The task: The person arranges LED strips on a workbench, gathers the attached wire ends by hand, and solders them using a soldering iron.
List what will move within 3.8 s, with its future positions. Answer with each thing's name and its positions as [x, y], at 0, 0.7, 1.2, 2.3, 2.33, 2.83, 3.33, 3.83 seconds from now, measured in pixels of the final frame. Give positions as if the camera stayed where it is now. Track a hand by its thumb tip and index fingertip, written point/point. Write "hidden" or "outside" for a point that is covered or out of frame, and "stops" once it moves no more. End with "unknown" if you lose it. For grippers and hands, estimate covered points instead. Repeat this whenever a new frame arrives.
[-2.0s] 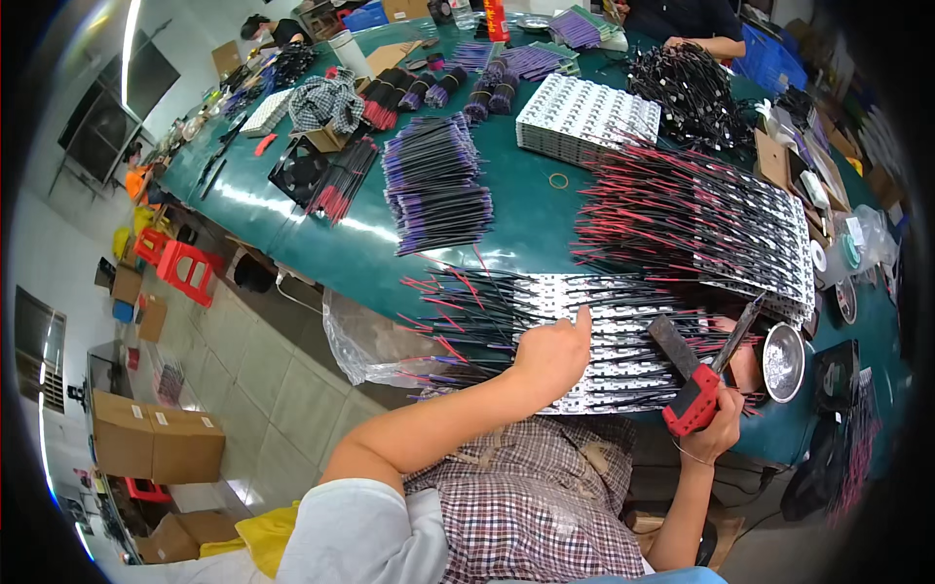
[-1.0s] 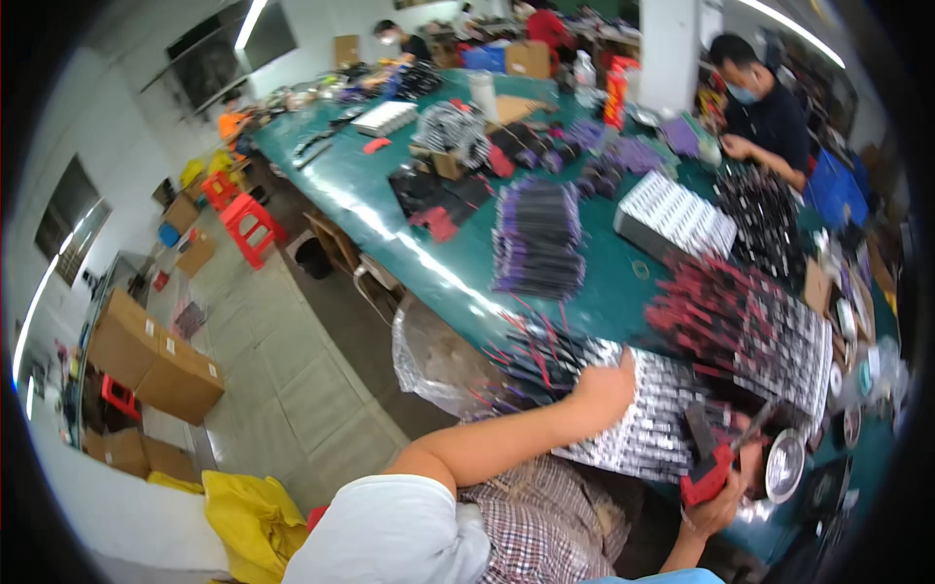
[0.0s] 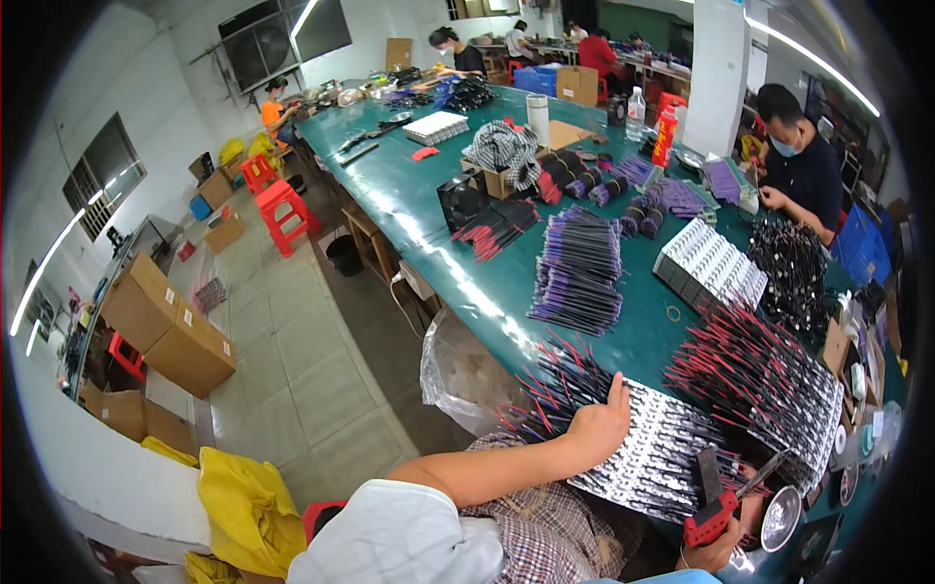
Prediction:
left hand: [610, 420]/[620, 385] [667, 489]/[669, 467] [659, 448]/[669, 416] [612, 406]/[609, 377] [611, 406]/[608, 376] [633, 415]/[637, 387] [631, 412]/[640, 386] [609, 408]/[617, 380]
right hand: [703, 519]/[732, 515] [711, 507]/[739, 502] [706, 511]/[735, 508] [700, 517]/[730, 515] [698, 517]/[731, 514] [717, 470]/[747, 467] [711, 459]/[740, 456] [705, 516]/[730, 512]

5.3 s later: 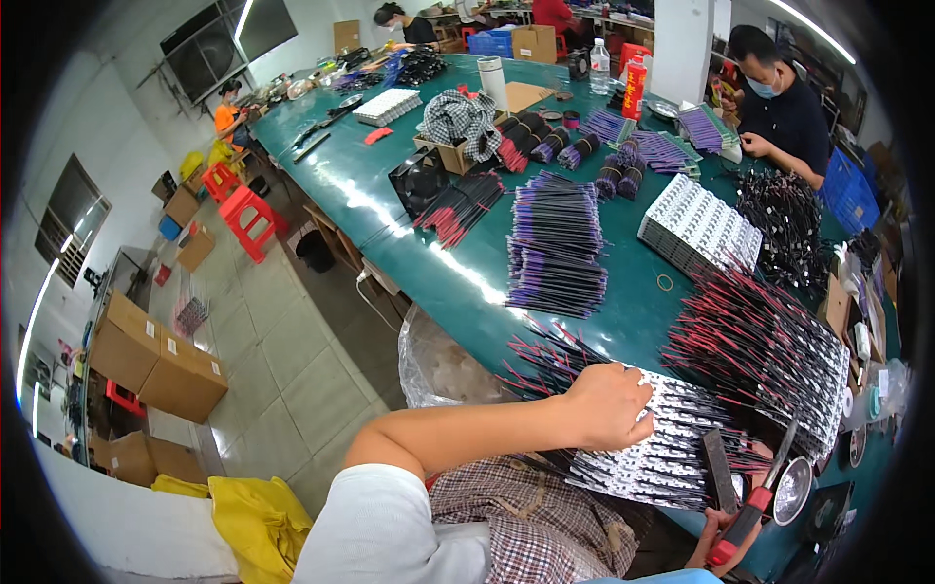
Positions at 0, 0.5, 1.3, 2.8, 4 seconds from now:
red and black soldering gun: [745, 520] [760, 473] [701, 460] [696, 456] [695, 466]
left hand: [640, 410]/[627, 397] [628, 369]/[628, 365] stops
right hand: [722, 516]/[755, 499] [716, 488]/[737, 462] [665, 475]/[674, 467] [661, 472]/[670, 458] [659, 478]/[669, 470]

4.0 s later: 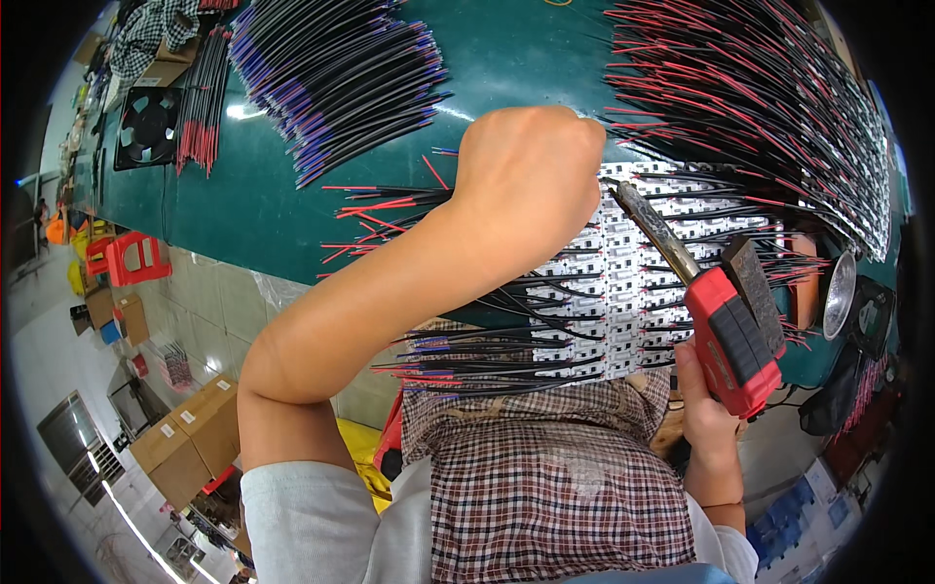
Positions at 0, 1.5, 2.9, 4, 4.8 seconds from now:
red and black soldering gun: [726, 324] [744, 340] [749, 327] [748, 295] [765, 303]
handful of black wires with purple-blue tips: hidden hidden [366, 92] [220, 176] [229, 165]
left hand: [574, 172]/[572, 166] [585, 177]/[580, 173] [380, 115]/[385, 91] [216, 151]/[222, 137] [223, 146]/[231, 131]
right hand: [675, 348]/[688, 328] [683, 356]/[694, 340] [707, 347]/[717, 338] [715, 314]/[723, 307] [728, 322]/[729, 325]

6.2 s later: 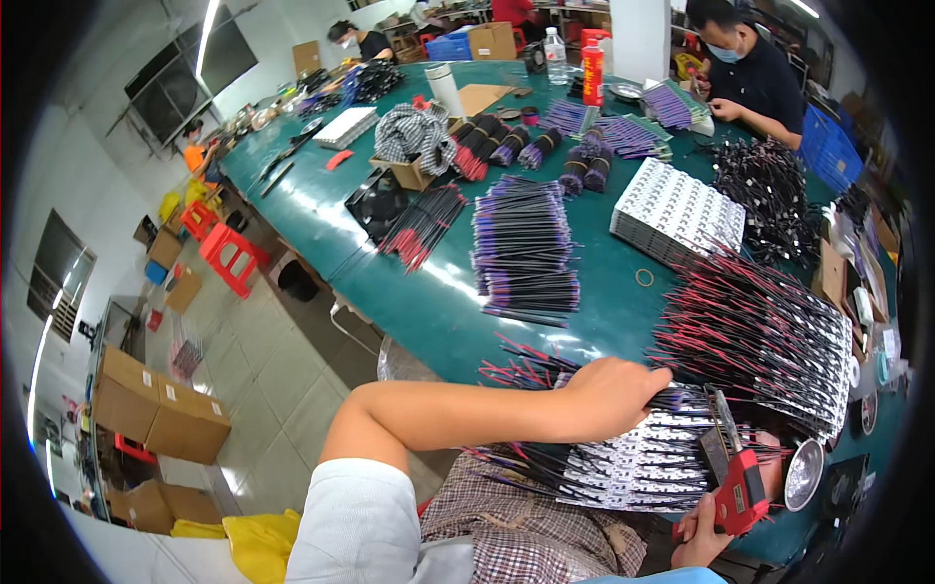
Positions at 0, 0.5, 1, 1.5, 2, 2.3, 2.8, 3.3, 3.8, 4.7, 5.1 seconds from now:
red and black soldering gun: [741, 483] [741, 476] [744, 481] [727, 502] [697, 499] [692, 493] [685, 492] [684, 502] [683, 503] [681, 509] [675, 504]
handful of black wires with purple-blue tips: [606, 391] [582, 393] [605, 399] [582, 383] [597, 389] [599, 391] [602, 394] stops
left hand: [643, 411]/[655, 382] [604, 413]/[612, 389] [632, 425]/[640, 400] [616, 395]/[608, 380] [619, 400]/[617, 387] [619, 402]/[612, 389] [621, 405]/[614, 392] [621, 403]/[615, 392] [622, 402]/[615, 389] [619, 412]/[618, 395] [620, 410]/[619, 395]
right hand: [712, 494]/[714, 496] [714, 489]/[716, 490] [718, 489]/[705, 502] [686, 514]/[701, 499] [658, 514]/[671, 499] [652, 513]/[660, 499] [652, 504]/[661, 493] [646, 511]/[659, 500] stops

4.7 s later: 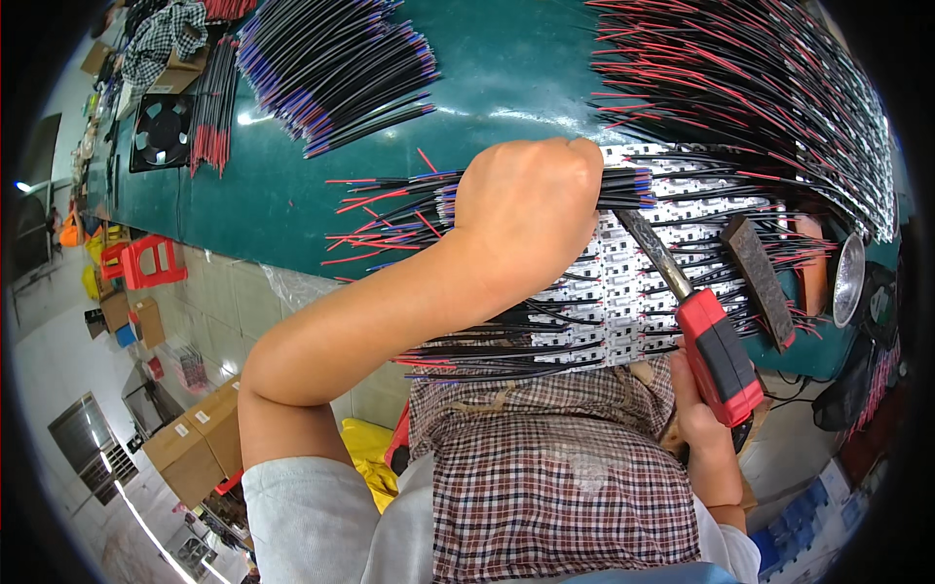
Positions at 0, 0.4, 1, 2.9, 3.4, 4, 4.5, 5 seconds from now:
red and black soldering gun: [713, 343] [705, 337] [725, 350] [702, 360] [711, 364] [703, 366] [707, 369] [731, 371]
right hand: [668, 356]/[682, 337] [666, 350]/[679, 333] [674, 363]/[686, 345] [656, 365]/[670, 352] [660, 372]/[669, 354] [656, 374]/[665, 357] [660, 376]/[666, 359] [679, 379]/[691, 362]

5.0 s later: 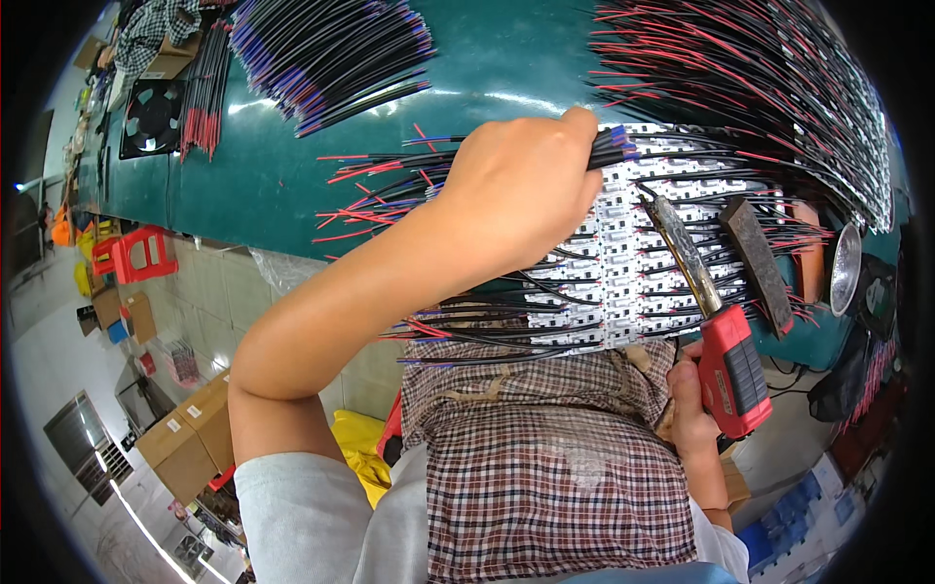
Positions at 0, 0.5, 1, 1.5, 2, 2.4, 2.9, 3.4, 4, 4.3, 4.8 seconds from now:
red and black soldering gun: [730, 358] [718, 377] [699, 367] [692, 366] [700, 371] [698, 369] [704, 381] [719, 382] [711, 390] [695, 381] [690, 380]
handful of black wires with purple-blue tips: [529, 161] [522, 206] [533, 203] [537, 201] [538, 197] [539, 189] [542, 191] [536, 179] [525, 237] [529, 238] [536, 240]
left hand: [585, 173]/[565, 149] [577, 211]/[567, 185] [584, 216]/[564, 193] [582, 215]/[563, 198] [580, 210]/[565, 194] [582, 208]/[566, 189] [583, 211]/[570, 190] [597, 196]/[576, 167] [583, 247]/[574, 223] stops
right hand: [678, 365]/[689, 348] [662, 383]/[673, 365] [649, 375]/[662, 355] [649, 372]/[659, 353] [652, 376]/[665, 355] [649, 376]/[661, 359] [652, 380]/[664, 359] [660, 386]/[668, 378] [652, 398]/[663, 380] [646, 390]/[656, 373] [647, 386]/[656, 369]

